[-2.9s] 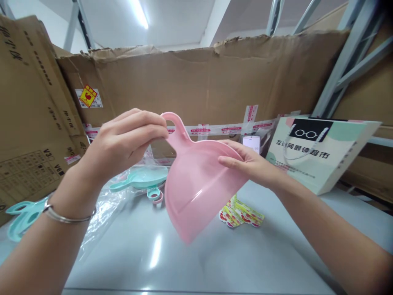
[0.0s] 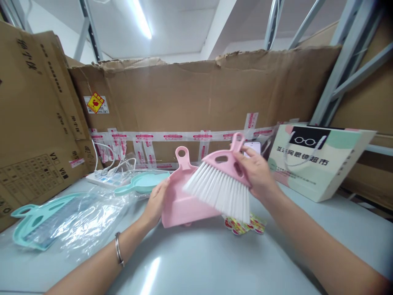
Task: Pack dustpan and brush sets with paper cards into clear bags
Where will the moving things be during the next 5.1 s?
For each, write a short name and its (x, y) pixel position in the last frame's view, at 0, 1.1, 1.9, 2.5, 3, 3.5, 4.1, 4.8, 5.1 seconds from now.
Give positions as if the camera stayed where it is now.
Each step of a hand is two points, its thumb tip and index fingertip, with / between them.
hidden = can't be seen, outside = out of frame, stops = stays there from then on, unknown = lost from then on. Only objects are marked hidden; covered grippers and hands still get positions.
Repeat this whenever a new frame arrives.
pink dustpan: (181, 197) (201, 208) stops
pink brush with white bristles: (222, 178) (199, 202) (198, 202) (198, 207) stops
left hand: (170, 179)/(177, 180) (187, 191)/(193, 184) (185, 190)/(189, 182) (187, 191)/(192, 182) (190, 182)/(196, 183) (197, 178)/(200, 182) (198, 179)/(200, 180) stops
right hand: (234, 152)/(234, 149) (200, 178)/(197, 167) (199, 185)/(194, 185) (197, 181)/(191, 179) (195, 180)/(190, 185) (198, 179)/(200, 191) (198, 180)/(201, 191) (198, 185)/(197, 193) (198, 184)/(197, 191)

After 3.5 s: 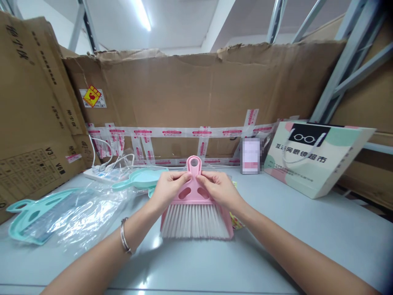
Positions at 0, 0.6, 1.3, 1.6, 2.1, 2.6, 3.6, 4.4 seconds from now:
pink dustpan: (198, 205) (197, 206) (196, 206) (196, 205) (178, 183) (178, 190) (176, 181) (179, 182)
pink brush with white bristles: (195, 203) (194, 205) (194, 204) (195, 202) (178, 179) (177, 184) (176, 176) (178, 177)
yellow-green paper card: hidden hidden hidden hidden (227, 197) (230, 196) (189, 195) (187, 187)
left hand: (194, 174)/(197, 178) (195, 175)/(197, 176) (195, 175)/(196, 177) (194, 174)/(198, 175) (168, 168)/(171, 171) (168, 174)/(171, 177) (162, 170)/(174, 171) (177, 189)/(174, 174)
right hand: (195, 175)/(198, 187) (196, 176)/(198, 188) (196, 181)/(195, 189) (196, 180)/(194, 187) (227, 184)/(229, 185) (229, 187)/(234, 184) (202, 178)/(210, 182) (204, 179)/(212, 179)

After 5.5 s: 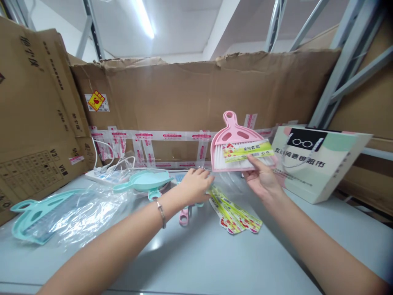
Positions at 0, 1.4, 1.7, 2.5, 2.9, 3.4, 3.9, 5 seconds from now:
pink dustpan: (238, 147) (222, 168) (215, 191) (197, 203) (200, 196) (209, 184) (199, 185) (199, 186)
pink brush with white bristles: (238, 143) (219, 164) (211, 185) (193, 194) (197, 188) (206, 178) (198, 179) (197, 180)
yellow-green paper card: (247, 151) (225, 168) (226, 186) (201, 201) (206, 194) (213, 185) (202, 190) (201, 185)
clear plastic bag: (196, 174) (174, 180) (171, 180) (184, 179) (192, 178) (197, 172) (193, 173) (197, 183)
left hand: (209, 194)/(212, 184) (181, 193)/(177, 193) (162, 176)/(163, 181) (183, 190)/(186, 193) (190, 199)/(194, 200) (183, 181)/(176, 178) (192, 194)/(186, 182) unknown
right hand: (248, 157)/(253, 148) (230, 170)/(231, 160) (228, 183)/(223, 175) (207, 194)/(204, 189) (210, 192)/(209, 188) (218, 188)/(221, 180) (220, 184)/(224, 183) (215, 189)/(212, 185)

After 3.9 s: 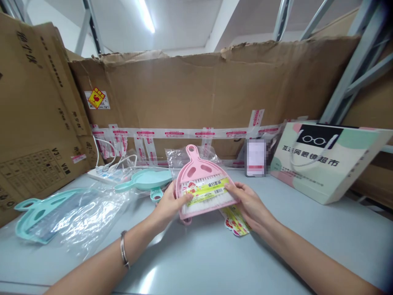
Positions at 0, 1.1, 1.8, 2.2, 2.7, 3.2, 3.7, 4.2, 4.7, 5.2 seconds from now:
pink dustpan: (203, 184) (202, 186) (202, 178) (198, 176) (196, 176) (201, 175) (204, 168) (210, 162) (208, 168) (205, 170)
pink brush with white bristles: (201, 179) (201, 180) (201, 174) (197, 172) (196, 172) (201, 171) (204, 163) (208, 159) (208, 168) (205, 169)
yellow-green paper card: (206, 189) (205, 185) (202, 182) (198, 179) (197, 179) (200, 181) (204, 176) (210, 176) (206, 185) (203, 187)
clear plastic bag: (196, 172) (201, 183) (201, 184) (198, 185) (197, 186) (201, 186) (204, 176) (208, 167) (206, 174) (203, 176)
right hand: (225, 183)/(229, 182) (219, 189)/(216, 184) (218, 187)/(218, 194) (217, 196)/(230, 174) (221, 202)/(221, 206) (226, 199)/(219, 179) (233, 189)/(226, 187) (236, 192)/(232, 186) (220, 189)/(217, 178) (223, 188)/(219, 181)

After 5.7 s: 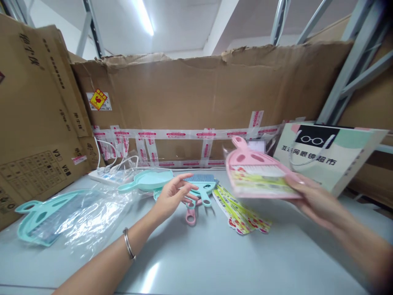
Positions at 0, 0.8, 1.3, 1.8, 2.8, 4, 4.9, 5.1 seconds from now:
pink dustpan: (258, 172) (294, 201) (304, 202) stops
pink brush with white bristles: (255, 167) (290, 196) (299, 197) stops
yellow-green paper card: (261, 181) (299, 208) (310, 209) stops
clear plastic bag: (259, 176) (298, 207) (314, 214) stops
teal dustpan: (150, 179) (150, 179) (150, 175) (224, 206) (207, 222) (207, 214) (209, 218) (207, 220)
teal brush with blue-grey bristles: (201, 185) (201, 185) (201, 185) (197, 183) (190, 178) (204, 207) (204, 211) (202, 213)
left hand: (192, 184)/(194, 176) (186, 187)/(188, 181) (157, 185)/(166, 183) (187, 201)/(186, 210) (194, 190)/(202, 186) (197, 189)/(201, 186) (198, 191)/(200, 193) (196, 190)/(194, 200)
right hand: (283, 177)/(277, 174) (315, 202)/(325, 201) (281, 169)/(282, 166) (227, 175)/(218, 174) (203, 199)/(195, 194) (205, 180)/(204, 168) (203, 186)/(198, 191) (201, 188)/(197, 191)

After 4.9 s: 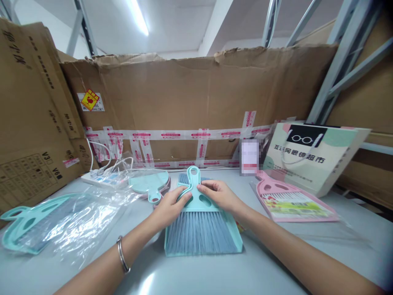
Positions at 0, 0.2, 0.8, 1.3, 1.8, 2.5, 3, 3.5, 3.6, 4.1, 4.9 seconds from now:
teal dustpan: (201, 220) (199, 221) (201, 223) (200, 225) (198, 226) (186, 200) (187, 200) (186, 197) (185, 193) (185, 192) (188, 190)
teal brush with blue-grey bristles: (198, 212) (196, 214) (197, 217) (194, 219) (195, 218) (185, 193) (185, 194) (185, 190) (183, 186) (183, 185) (185, 183)
yellow-green paper card: hidden hidden hidden hidden hidden (238, 210) (237, 210) (225, 167) (235, 145) (199, 198) (195, 193)
left hand: (192, 192)/(194, 193) (190, 191)/(189, 201) (193, 191)/(190, 203) (193, 187)/(192, 200) (192, 186)/(192, 199) (180, 181)/(182, 179) (181, 182)/(183, 179) (179, 179)/(180, 178) (177, 177)/(177, 179) (175, 175)/(179, 179) (188, 186)/(183, 179)
right hand: (196, 187)/(192, 192) (195, 189)/(191, 192) (194, 187)/(192, 192) (192, 188)/(192, 197) (192, 188)/(192, 197) (228, 198)/(235, 193) (215, 197)/(220, 194) (232, 160)/(234, 167) (246, 152)/(251, 160) (213, 197)/(208, 197) (205, 183)/(213, 186)

